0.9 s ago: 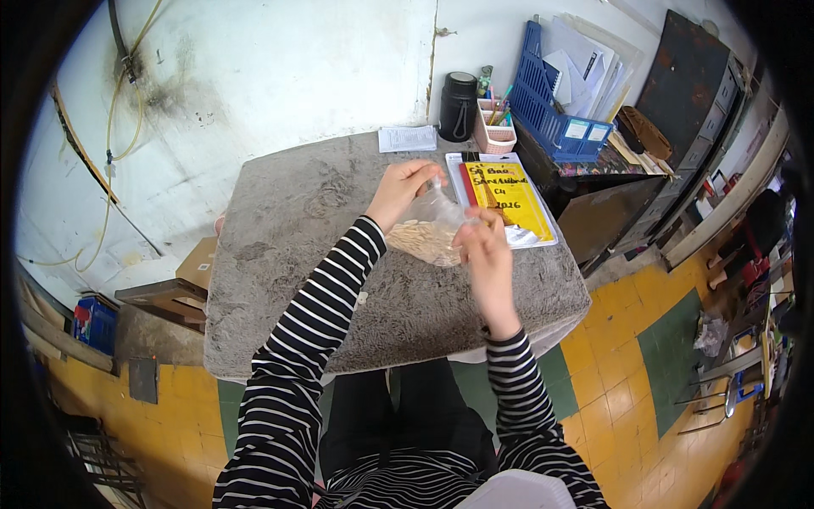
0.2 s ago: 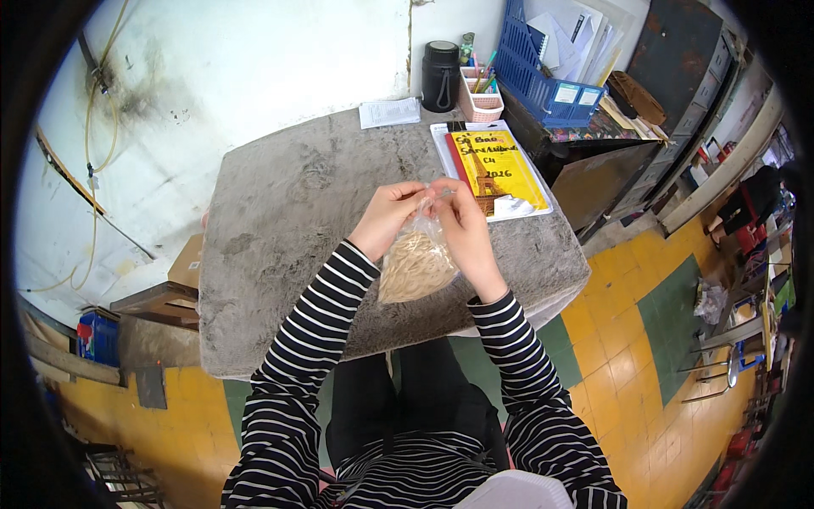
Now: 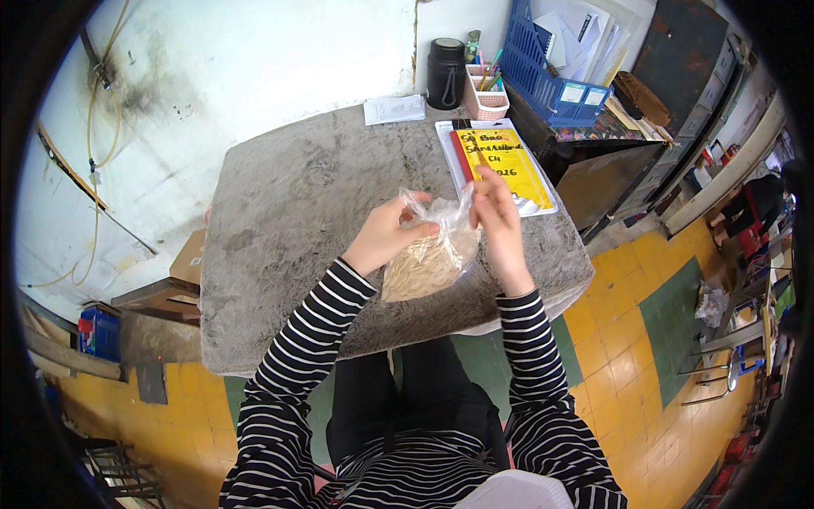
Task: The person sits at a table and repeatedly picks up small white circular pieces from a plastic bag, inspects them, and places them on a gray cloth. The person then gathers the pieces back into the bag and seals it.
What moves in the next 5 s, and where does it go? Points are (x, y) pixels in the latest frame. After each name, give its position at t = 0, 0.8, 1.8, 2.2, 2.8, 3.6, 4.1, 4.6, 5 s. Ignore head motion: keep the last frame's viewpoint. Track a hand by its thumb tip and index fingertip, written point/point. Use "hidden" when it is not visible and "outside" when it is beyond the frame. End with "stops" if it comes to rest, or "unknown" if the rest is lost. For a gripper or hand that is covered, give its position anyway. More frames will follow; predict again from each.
clear plastic bag of small white pieces: (430, 253) (458, 225) (437, 217) (438, 208) (434, 241) (433, 245) (423, 245) (438, 233) (423, 227)
left hand: (430, 219)/(428, 202) (409, 181)/(414, 162) (401, 158)/(405, 145) (387, 120)/(401, 126) (439, 203)/(449, 187) (403, 179)/(416, 183) (396, 196)/(409, 204) (371, 193)/(380, 198) (368, 163)/(372, 167)
right hand: (474, 200)/(477, 169) (525, 223)/(529, 204) (477, 196)/(472, 157) (504, 206)/(511, 162) (450, 172)/(454, 151) (426, 195)/(422, 188) (437, 222)/(451, 209) (393, 224)/(400, 233) (395, 257)/(404, 269)

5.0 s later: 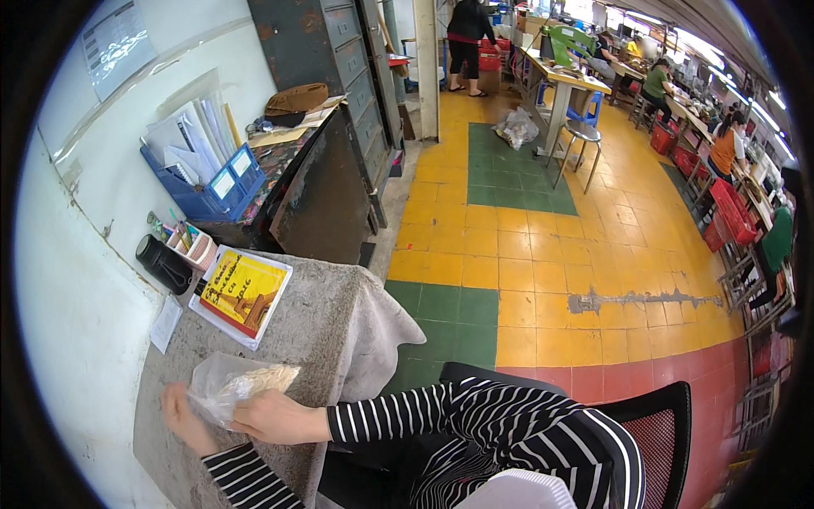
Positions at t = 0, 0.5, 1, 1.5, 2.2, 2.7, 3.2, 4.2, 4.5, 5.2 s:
clear plastic bag of small white pieces: (237, 386) (258, 408) (265, 411) (265, 408) (272, 413) (269, 405) (274, 393) (175, 418) (182, 480) (196, 495)
left hand: (177, 386)/(183, 384) (183, 384)/(185, 362) (205, 387)/(216, 380) (204, 383)/(212, 384) (229, 392)/(228, 382) (232, 382)/(241, 381) (236, 376)/(240, 376) (153, 433)/(124, 425) (167, 483)/(150, 480) outside
right hand: (236, 425)/(252, 423) (209, 372)/(214, 383) (215, 388)/(204, 374) (222, 394)/(219, 385) (246, 397)/(226, 379) (244, 389)/(248, 383) (251, 391)/(257, 387) (306, 373)/(296, 351) (304, 381)/(293, 359) (261, 467)/(253, 458)

